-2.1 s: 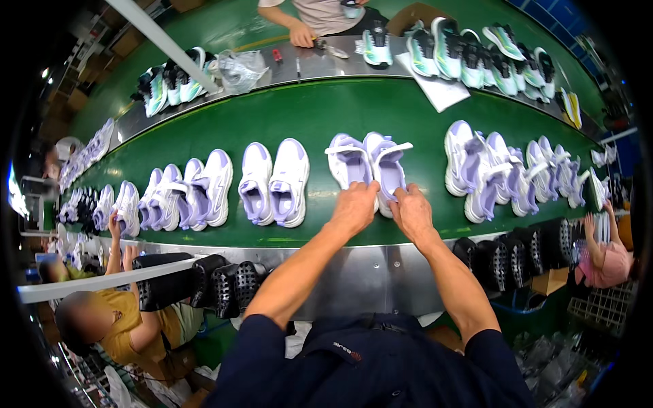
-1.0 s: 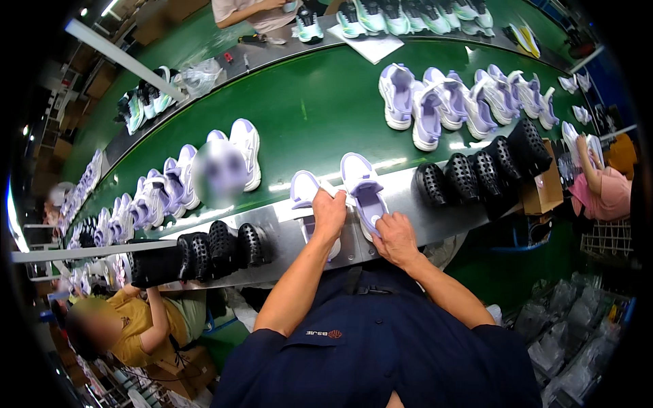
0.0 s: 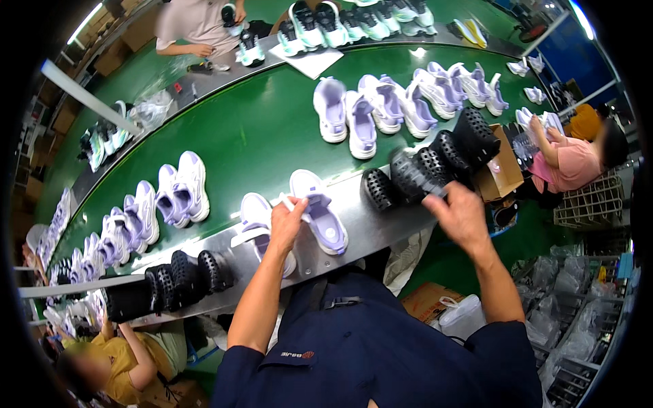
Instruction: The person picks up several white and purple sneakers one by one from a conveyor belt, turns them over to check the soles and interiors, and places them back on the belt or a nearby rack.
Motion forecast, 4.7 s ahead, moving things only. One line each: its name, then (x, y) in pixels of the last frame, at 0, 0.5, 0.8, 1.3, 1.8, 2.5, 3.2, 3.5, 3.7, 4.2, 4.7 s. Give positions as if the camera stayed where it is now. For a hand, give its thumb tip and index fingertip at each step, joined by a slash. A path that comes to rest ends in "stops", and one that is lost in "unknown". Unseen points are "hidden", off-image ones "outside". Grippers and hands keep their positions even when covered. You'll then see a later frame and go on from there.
white and purple sneaker: (260, 226) (260, 226) (260, 226) (264, 230) (285, 221) (285, 221) (286, 206) (287, 213) (283, 210) (284, 217) (291, 235)
white and purple sneaker: (318, 211) (326, 194) (333, 195) (329, 206) (318, 211) stops
black perforated shoe insert: (416, 175) (340, 210) (339, 206) (337, 212) (338, 218) stops
black perforated shoe insert: hidden hidden hidden hidden (154, 285) (253, 253) (321, 256) (305, 242) (299, 226) (299, 230) (298, 236)
left hand: (305, 201)/(304, 207) (337, 200)/(333, 195) (340, 217)/(316, 191) (286, 256)/(260, 243) (165, 300)/(155, 298) (261, 276)/(232, 256) (293, 233)/(282, 221) (288, 211)/(288, 192) (289, 214)/(293, 199) (289, 226)/(299, 212) (286, 215)/(287, 198)
right hand: (426, 200)/(445, 199) (342, 225)/(348, 212) (347, 217)/(359, 204) (343, 217)/(354, 217) (340, 243)/(351, 240) (269, 258)/(273, 254) (337, 265)/(355, 253) (324, 250)/(343, 244) (313, 239)/(325, 232) (307, 237)/(324, 237) (308, 234)/(324, 245)

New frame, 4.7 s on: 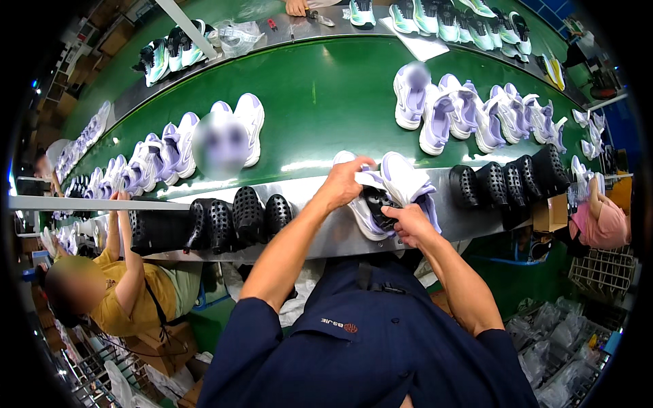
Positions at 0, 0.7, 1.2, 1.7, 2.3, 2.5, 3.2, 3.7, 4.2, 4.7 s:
white and purple sneaker: (362, 204) (352, 183) (351, 183) (354, 186) (360, 184) (355, 185) (361, 183) (358, 182) (267, 117) (261, 125)
white and purple sneaker: (408, 187) (408, 187) (408, 187) (408, 187) (408, 187) (408, 187) (408, 187) (393, 190) (300, 118) (293, 120)
white and purple sneaker: (410, 96) (410, 96) (410, 96) (410, 96) (410, 96) (410, 96) (410, 96) (410, 96) (410, 96) (389, 88)
white and purple sneaker: (458, 106) (458, 106) (458, 106) (458, 106) (458, 106) (458, 106) (458, 106) (458, 106) (437, 103) (464, 98)
white and purple sneaker: (487, 122) (487, 122) (487, 122) (487, 122) (487, 122) (487, 122) (487, 122) (487, 122) (466, 112) (489, 110)
black perforated shoe insert: (415, 201) (415, 201) (415, 201) (415, 201) (415, 201) (415, 201) (415, 201) (390, 198) (294, 115) (287, 116)
black perforated shoe insert: (379, 207) (368, 206) (361, 208) (359, 207) (361, 204) (361, 203) (364, 199) (363, 197) (268, 122) (256, 122)
left hand: (367, 183)/(372, 167) (342, 211)/(338, 186) (351, 219)/(341, 194) (345, 209)/(336, 185) (353, 203)/(344, 189) (349, 198)/(342, 188) (376, 237)/(379, 220) (384, 242)/(382, 227) (295, 154)/(289, 144) (389, 147)/(397, 129)
right hand: (383, 208)/(394, 223) (372, 220)/(386, 225) (364, 220)/(385, 210) (364, 205)/(378, 202) (365, 206)/(374, 198) (363, 208)/(371, 201) (379, 191)/(381, 201) (401, 220)/(399, 215) (438, 144)/(449, 122) (468, 129)/(479, 114)

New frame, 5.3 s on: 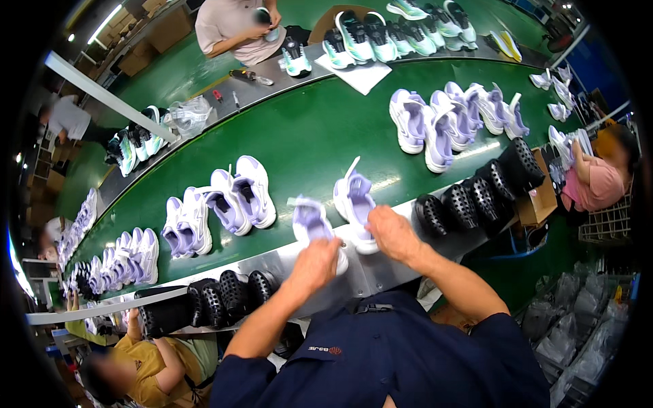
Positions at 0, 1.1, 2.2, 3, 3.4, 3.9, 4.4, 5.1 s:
white and purple sneaker: (315, 231) (321, 253) (321, 253) (340, 244) (338, 232) (338, 232) (342, 231) (339, 238)
white and purple sneaker: (356, 209) (372, 232) (386, 217) (372, 234) stops
black perforated shoe insert: hidden (450, 223) (393, 222) (387, 237) (383, 247) (383, 247) (383, 247) hidden
black perforated shoe insert: hidden hidden hidden (200, 305) (200, 302) (354, 281) (360, 244) (351, 245)
left hand: (336, 256)/(336, 248) (363, 217)/(353, 221) (376, 270)/(356, 253) (207, 320)/(193, 321) (217, 326)/(197, 324) (352, 266)/(345, 256) (342, 232)/(338, 224) (354, 261)/(328, 241)
right hand: (369, 229)/(372, 224) (465, 238)/(477, 233) (397, 228)/(406, 220) (367, 279)/(375, 275) (320, 295)/(327, 277) (361, 303)/(368, 287) (370, 262)/(385, 254) (364, 246)/(370, 229)

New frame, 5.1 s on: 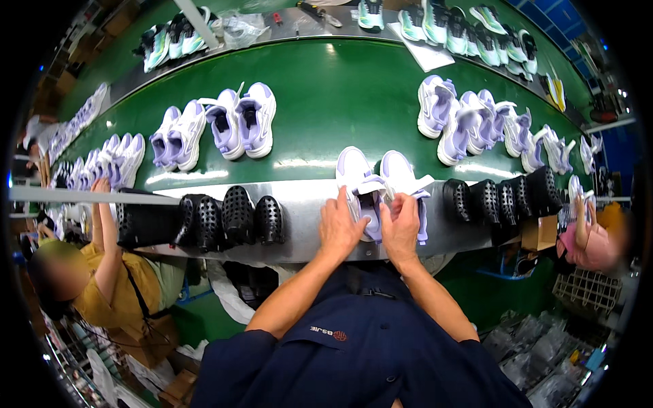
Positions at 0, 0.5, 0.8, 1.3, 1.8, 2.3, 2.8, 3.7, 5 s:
white and purple sneaker: (359, 188) (362, 185) (360, 189) (357, 195) (361, 202) (353, 208) (347, 220) (343, 194) (338, 198)
white and purple sneaker: (404, 187) (404, 187) (404, 187) (404, 187) (404, 187) (404, 187) (404, 187) (404, 187) (422, 202)
left hand: (362, 219)/(343, 189) (352, 209)/(344, 195) (363, 203)/(369, 195) (352, 214)/(352, 211) (351, 232)/(342, 219) (315, 214)/(330, 181) (323, 219)/(344, 189) (338, 216)/(332, 211) (382, 205)/(380, 196)
right hand: (382, 205)/(394, 189) (351, 205)/(344, 184) (393, 169)/(377, 173) (383, 190)/(377, 179) (378, 217)/(381, 198) (380, 233)/(383, 231) (361, 227)/(372, 227) (351, 223)/(362, 216) (400, 217)/(399, 198)

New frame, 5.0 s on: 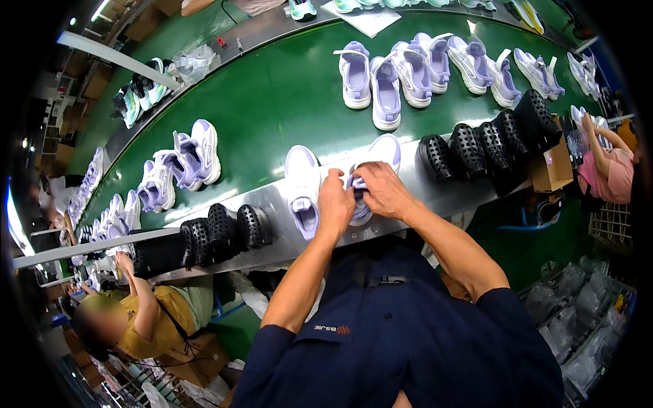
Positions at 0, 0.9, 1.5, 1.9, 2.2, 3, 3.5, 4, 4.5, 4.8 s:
white and purple sneaker: (303, 191) (303, 191) (303, 191) (303, 191) (303, 191) (307, 189) (286, 169) (227, 139) (219, 148) (219, 148)
white and purple sneaker: (375, 173) (369, 166) (364, 184) (357, 178) (355, 177) (351, 182) (317, 158) (255, 128) (242, 133) (242, 133)
white and purple sneaker: (354, 75) (354, 75) (354, 75) (354, 75) (354, 75) (354, 75) (354, 75) (354, 75) (314, 85) (313, 148)
white and purple sneaker: (385, 93) (385, 93) (385, 93) (385, 93) (385, 93) (385, 93) (385, 93) (385, 93) (342, 87) (347, 130)
black perforated shoe insert: hidden hidden hidden hidden hidden (352, 205) (312, 166) hidden hidden hidden
black perforated shoe insert: hidden hidden hidden hidden hidden (308, 212) (288, 181) hidden hidden hidden
left hand: (348, 186)/(343, 178) (366, 196)/(355, 202) (353, 197)/(349, 204) (346, 196)/(346, 205) (352, 195)/(350, 202) (323, 240)/(322, 222) (327, 196)/(313, 189) (259, 164)/(249, 155) (335, 117)/(338, 107) (331, 181)/(331, 168)
right hand: (367, 193)/(358, 175) (365, 202)/(371, 201) (352, 167)/(361, 175) (362, 190)/(363, 199) (363, 191)/(365, 194) (366, 207)/(372, 201) (393, 126)/(399, 106) (444, 90)/(441, 83) (361, 138)/(368, 127) (367, 181)/(373, 169)

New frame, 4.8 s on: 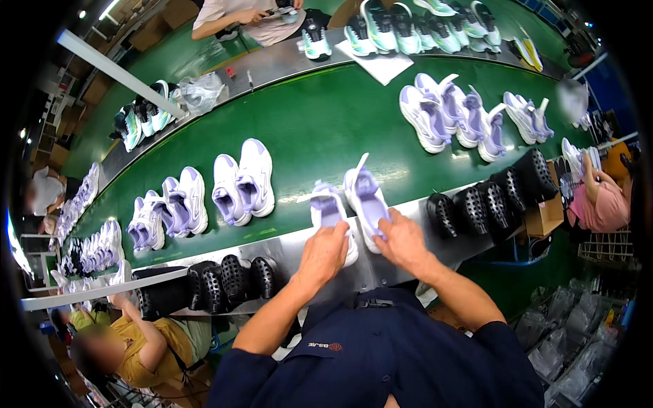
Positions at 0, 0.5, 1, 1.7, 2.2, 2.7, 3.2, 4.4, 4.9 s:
white and purple sneaker: (332, 219) (340, 259) (340, 259) (340, 259) (340, 259) (340, 259) (338, 249) (349, 226) (341, 229)
white and purple sneaker: (368, 207) (364, 226) (370, 224) (372, 220) (382, 219) (382, 235) stops
black perforated shoe insert: hidden (496, 202) (507, 198) (389, 230) (389, 217) (389, 241) (389, 241) (389, 241) hidden
black perforated shoe insert: hidden hidden hidden hidden hidden hidden (198, 286) (366, 283) (361, 244)
left hand: (344, 244)/(344, 231) (351, 218)/(344, 206) (355, 213)/(346, 213) (378, 229)/(374, 208) (379, 244)/(362, 225) (331, 275)/(321, 264) (225, 300)/(205, 298) (363, 259)/(352, 247) (345, 233)/(353, 219)
right hand: (376, 241)/(382, 229) (498, 221)/(511, 215) (506, 221)/(517, 225) (391, 244)/(400, 232) (392, 223)/(402, 215) (406, 257)/(421, 249) (364, 280)/(374, 271) (371, 308)/(393, 294) (361, 259)/(375, 247)

